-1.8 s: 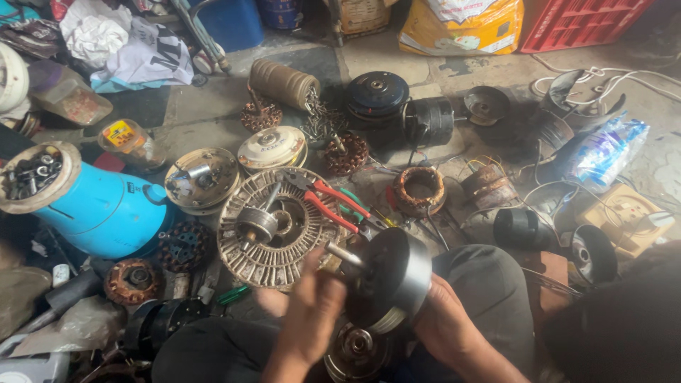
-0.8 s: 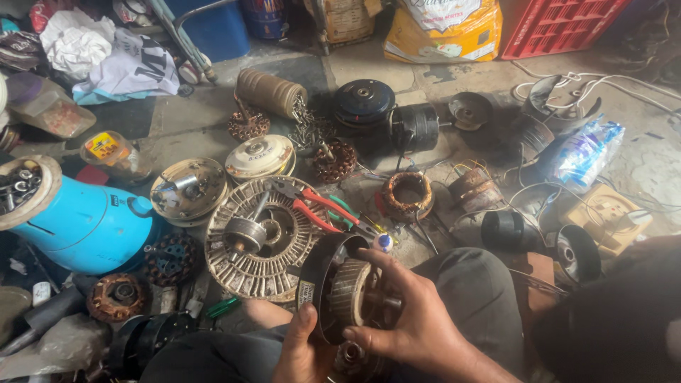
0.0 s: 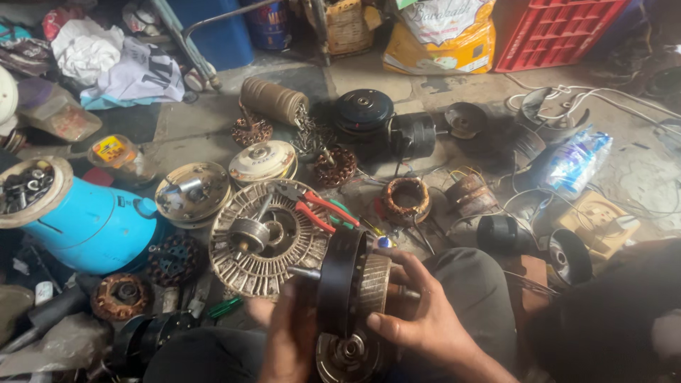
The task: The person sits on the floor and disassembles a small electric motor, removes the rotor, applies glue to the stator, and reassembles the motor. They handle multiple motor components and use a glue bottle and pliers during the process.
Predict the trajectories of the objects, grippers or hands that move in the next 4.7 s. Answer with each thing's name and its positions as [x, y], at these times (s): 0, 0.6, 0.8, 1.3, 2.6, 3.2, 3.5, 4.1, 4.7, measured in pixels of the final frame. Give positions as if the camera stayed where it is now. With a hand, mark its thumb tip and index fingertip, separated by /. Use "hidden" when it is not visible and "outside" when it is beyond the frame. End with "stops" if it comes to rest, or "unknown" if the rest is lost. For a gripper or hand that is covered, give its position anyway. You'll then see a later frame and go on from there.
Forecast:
black motor end cover: [342, 282] [329, 299] [333, 294] [340, 296] [325, 302] [336, 291] [333, 293] [325, 301] [340, 292]
metal rotor with shaft: [375, 287] [358, 303] [362, 297] [367, 300] [353, 307] [364, 296] [362, 299] [356, 306] [370, 299]
left hand: [281, 292]/[307, 272] [297, 293]/[332, 275] [293, 294]/[331, 273] [287, 331]/[324, 304] [308, 330]/[333, 275] [227, 321]/[277, 307] [267, 323]/[297, 279] [312, 326]/[335, 277] [277, 304]/[312, 285]
right hand: [373, 322]/[379, 250] [356, 339]/[362, 263] [361, 332]/[367, 258] [364, 335]/[372, 264] [350, 346]/[357, 271] [362, 333]/[371, 257] [362, 335]/[368, 254] [357, 346]/[364, 268] [367, 341]/[375, 260]

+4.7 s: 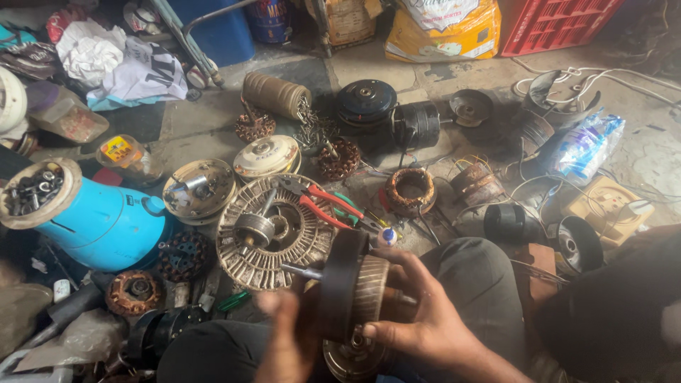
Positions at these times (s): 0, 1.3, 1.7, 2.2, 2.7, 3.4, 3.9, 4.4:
black motor end cover: [342, 284] [345, 272] [367, 256] [345, 270] [347, 277] [364, 264] [351, 281] [333, 283]
metal rotor with shaft: [371, 290] [377, 282] [395, 267] [378, 277] [375, 289] [392, 272] [379, 292] [360, 302]
left hand: [280, 296]/[316, 279] [342, 310]/[360, 258] [257, 290]/[297, 276] [297, 293]/[320, 243] [327, 302]/[354, 245] [265, 293]/[298, 278] [323, 312]/[342, 251] [308, 303]/[341, 264]
right hand: [369, 332]/[376, 253] [376, 325]/[385, 245] [388, 306]/[403, 235] [374, 319]/[389, 242] [370, 331]/[381, 254] [388, 307]/[402, 241] [372, 328]/[381, 253] [361, 332]/[367, 260]

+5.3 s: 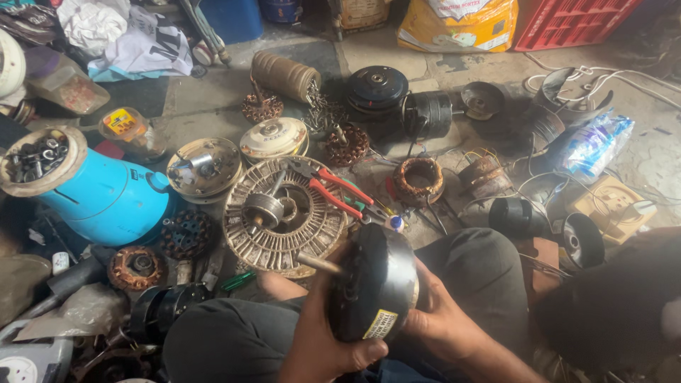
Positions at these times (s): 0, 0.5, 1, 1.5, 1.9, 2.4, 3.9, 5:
black motor end cover: [377, 283] [324, 276] [261, 244] [297, 259] [306, 250] [309, 257] [323, 268] [365, 259]
metal rotor with shaft: [415, 293] [384, 299] [436, 284] [391, 284] [391, 275] [382, 285] [361, 290] [391, 268]
left hand: [377, 346]/[347, 245] [311, 318]/[305, 247] [203, 282]/[268, 225] [271, 300]/[297, 252] [291, 286]/[304, 232] [291, 285]/[308, 241] [300, 281]/[326, 251] [300, 286]/[307, 251]
right hand: [403, 319]/[381, 253] [405, 298]/[372, 278] [431, 319]/[429, 252] [383, 331]/[393, 246] [382, 314]/[390, 239] [373, 324]/[380, 248] [360, 316]/[364, 253] [377, 303]/[393, 238]

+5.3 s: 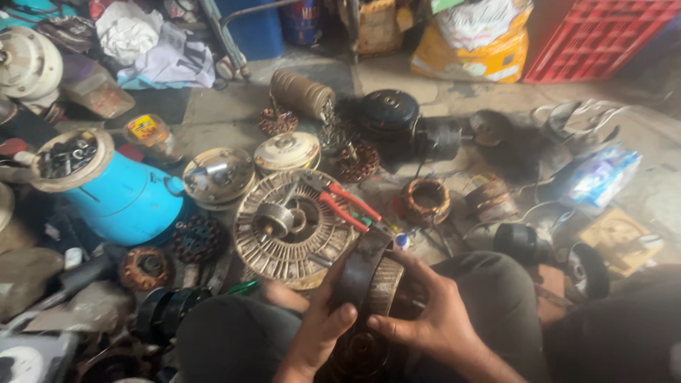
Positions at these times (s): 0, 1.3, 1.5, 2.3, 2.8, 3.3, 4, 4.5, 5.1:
black motor end cover: [358, 277] [349, 283] [348, 280] [283, 252] [323, 243] [322, 216] [302, 228] [324, 246] [332, 243]
metal rotor with shaft: [384, 287] [387, 298] [379, 302] [448, 313] [510, 320] [498, 340] [416, 360] [435, 351] [435, 351]
left hand: [350, 308]/[356, 248] [336, 303]/[336, 265] [333, 296]/[332, 264] [239, 264]/[269, 240] [280, 242]/[310, 234] [313, 239]/[301, 215] [275, 245]/[275, 225] [293, 261]/[302, 234] [310, 265]/[306, 238]
right hand: [374, 323]/[390, 252] [378, 320]/[393, 274] [377, 339]/[396, 273] [475, 328]/[449, 297] [551, 342]/[503, 306] [518, 370]/[490, 317] [428, 374]/[403, 343] [443, 249]/[437, 220] [410, 251]/[402, 229]

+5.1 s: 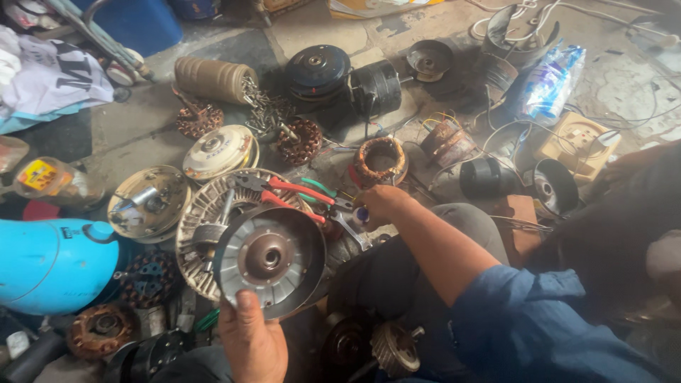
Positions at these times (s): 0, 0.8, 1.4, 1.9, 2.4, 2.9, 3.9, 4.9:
black motor end cover: [269, 262] [277, 232] [291, 232] [286, 236] [302, 229] [314, 235] [304, 234] [313, 244]
white glue bottle with blue nozzle: [360, 216] [417, 204] [395, 244] [388, 240] [438, 178] [414, 192] [388, 200] [400, 209]
left hand: [246, 297]/[241, 264] [288, 264]/[264, 239] [306, 261]/[273, 238] [303, 266]/[269, 238] [306, 259]/[284, 236] [316, 257]/[291, 225] [298, 262]/[280, 242] [277, 227]/[258, 197]
right hand: [370, 231]/[357, 210] [413, 238]/[418, 185] [390, 275]/[404, 214] [382, 289]/[383, 205] [432, 198]/[430, 146] [402, 224]/[411, 158] [365, 238]/[382, 165] [381, 233]/[390, 178]

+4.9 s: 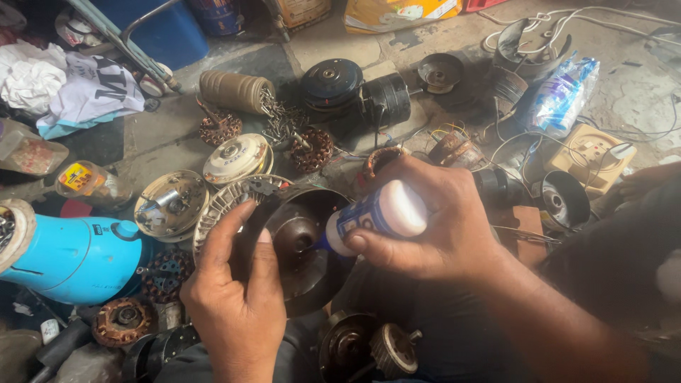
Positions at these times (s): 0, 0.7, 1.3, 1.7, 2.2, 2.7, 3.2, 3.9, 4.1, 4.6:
black motor end cover: [298, 251] [321, 241] [321, 240] [319, 241] [295, 241] [238, 250] [247, 250] [249, 261] [255, 269] [282, 264]
white glue bottle with blue nozzle: [373, 220] [384, 225] [372, 230] [371, 229] [402, 186] [347, 207] [347, 215] [346, 235] [345, 245] [345, 245]
left hand: [264, 234]/[247, 204] [289, 256]/[276, 225] [301, 260]/[290, 237] [289, 261]/[271, 232] [266, 260]/[247, 233] [222, 269]/[196, 249] [227, 271]/[199, 255] [226, 278]/[198, 263] [229, 284]/[202, 266] [263, 276]/[253, 269]
right hand: [356, 242]/[370, 190] [368, 233]/[392, 202] [353, 249]/[379, 202] [354, 246]/[382, 199] [410, 187]/[413, 163] [353, 219]/[356, 201] [350, 226]/[358, 179] [326, 282]/[314, 187] [345, 258]/[334, 177] [385, 270]/[377, 200]

